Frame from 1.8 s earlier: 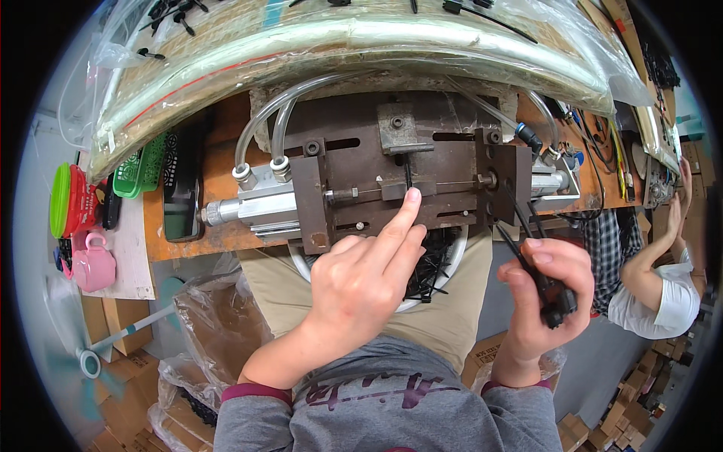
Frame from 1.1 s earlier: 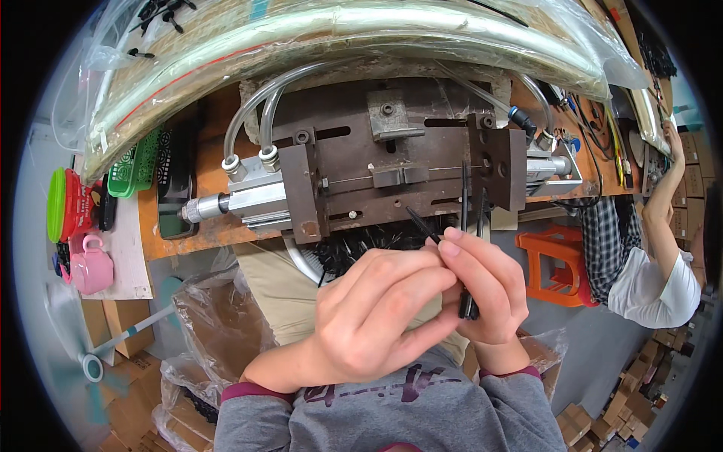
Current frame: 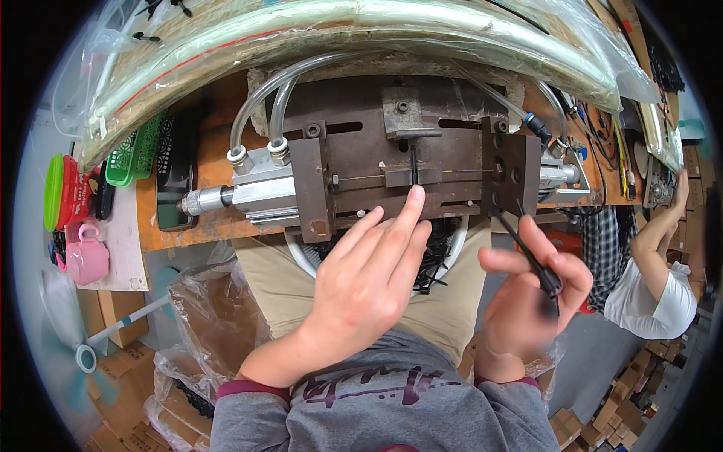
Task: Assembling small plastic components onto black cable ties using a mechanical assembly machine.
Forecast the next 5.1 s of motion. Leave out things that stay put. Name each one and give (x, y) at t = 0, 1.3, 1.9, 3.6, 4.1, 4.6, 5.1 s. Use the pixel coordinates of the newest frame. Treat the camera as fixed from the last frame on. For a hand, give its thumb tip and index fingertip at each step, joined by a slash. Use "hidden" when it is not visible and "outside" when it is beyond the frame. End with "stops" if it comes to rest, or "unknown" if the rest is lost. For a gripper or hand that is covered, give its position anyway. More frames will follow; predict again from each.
bunch of black cable ties: (540, 271) (502, 255) (416, 180) hidden hidden hidden hidden
black cable tie: hidden hidden hidden outside outside outside (506, 13)
left hand: (414, 254)/(422, 228) (409, 247)/(416, 221) outside unknown
right hand: (517, 281)/(551, 252) (474, 273)/(512, 246) (428, 248)/(424, 230) (380, 314)/(369, 299) (411, 264)/(415, 240) (507, 8)/outside (521, 48)/(509, 16)

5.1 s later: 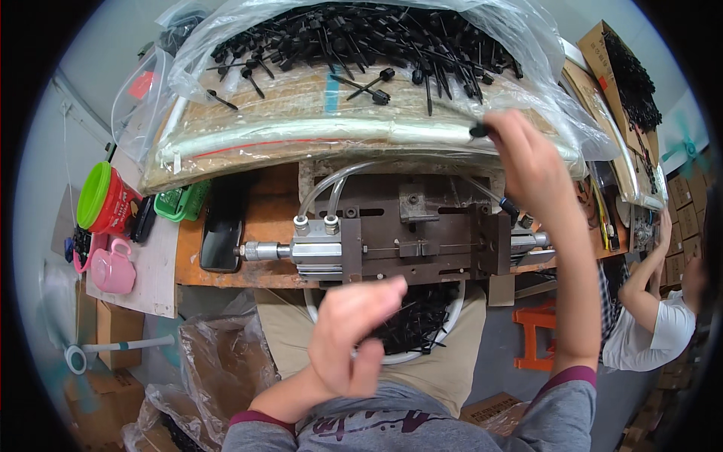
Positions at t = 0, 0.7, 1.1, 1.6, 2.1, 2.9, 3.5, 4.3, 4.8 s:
black cable tie: (480, 130) (417, 247) (418, 241) hidden hidden hidden hidden hidden hidden
black cable tie: hidden (491, 273) (517, 271) (431, 264) (407, 246) (418, 237) (418, 237) hidden hidden
bunch of black cable ties: hidden hidden hidden hidden hidden hidden (450, 65) (486, 242) (530, 254)
black cable tie: hidden hidden hidden hidden hidden hidden hidden (440, 289) (417, 240)
left hand: (385, 332)/(389, 293) (413, 313)/(419, 291) (416, 303)/(420, 283) (435, 307)/(445, 285) (410, 311)/(411, 288) (420, 300)/(420, 285) (419, 303)/(419, 288) (417, 340)/(426, 314) (416, 303)/(418, 284)
right hand: (494, 149)/(486, 126) (475, 296)/(471, 298) (509, 283)/(494, 269) (445, 284)/(416, 266) (451, 81)/(483, 49) (451, 105)/(440, 59) (452, 77)/(456, 62) (481, 240)/(474, 232) (552, 272)/(527, 223)

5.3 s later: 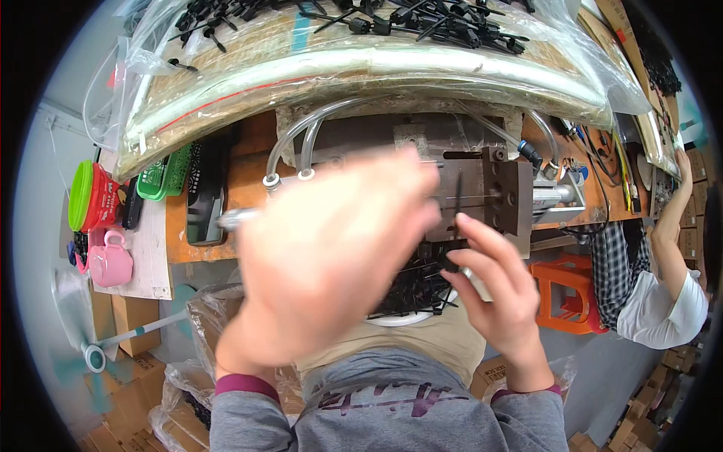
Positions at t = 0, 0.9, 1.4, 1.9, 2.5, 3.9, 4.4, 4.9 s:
bunch of black cable ties: (458, 215) (424, 209) hidden hidden hidden hidden hidden hidden
black cable tie: hidden (378, 18) (420, 200) (420, 188) (428, 214) hidden hidden hidden
bunch of black cable ties: hidden hidden (467, 25) (511, 4) (552, 11) (541, 225) (489, 255) (548, 235)
left hand: (410, 202)/(422, 164) (355, 55)/(356, 30) (420, 279)/(423, 257) (425, 262)/(425, 245) (440, 292)/(436, 249) (420, 266)/(426, 246) (456, 305)/(452, 253) (421, 275)/(423, 254)
right hand: (453, 274)/(460, 256) (440, 245)/(451, 215) (491, 33)/(467, 10) (496, 1)/(504, 0) (547, 0)/(530, 0) (566, 212)/(543, 210) (515, 232)/(486, 233) (545, 236)/(557, 204)

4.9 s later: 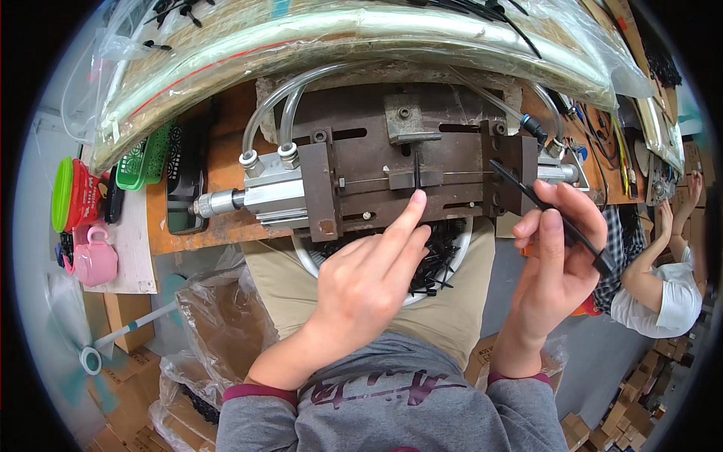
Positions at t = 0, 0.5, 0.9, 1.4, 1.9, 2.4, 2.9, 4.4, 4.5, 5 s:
bunch of black cable ties: (554, 217) (489, 267) (530, 200) (549, 227) (418, 182) (415, 174) hidden hidden hidden hidden
black cable tie: hidden hidden (408, 183) (416, 167) hidden hidden hidden hidden hidden hidden
black cable tie: hidden hidden hidden hidden hidden outside (411, 174) hidden hidden hidden
bunch of black cable ties: hidden hidden hidden hidden hidden hidden outside (527, 224) (518, 236) (480, 249)
left hand: (416, 258)/(417, 235) (452, 291)/(460, 251) (408, 262)/(417, 242) (411, 250)/(417, 230) outside (374, 14)/outside (413, 262)/(415, 240) (414, 262)/(421, 233) (416, 256)/(421, 232) (455, 289)/(458, 245)
right hand: (551, 217)/(564, 183) (485, 227)/(491, 193) (515, 209)/(531, 178) (528, 242)/(571, 195) (429, 247)/(428, 229) (425, 247)/(430, 219) (426, 9)/outside (493, 195)/(501, 175) (488, 207)/(498, 191) (467, 253)/(470, 215)

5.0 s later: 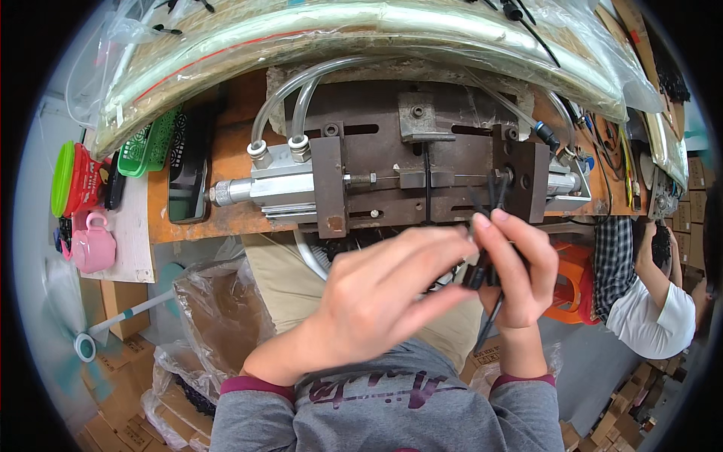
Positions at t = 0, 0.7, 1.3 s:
bunch of black cable ties: (488, 254) (544, 249) (495, 253)
left hand: (461, 293)/(468, 248) (426, 246)/(429, 223) (464, 284)/(473, 251)
right hand: (474, 257)/(481, 219) (522, 238)/(525, 221) (508, 255)/(456, 229)

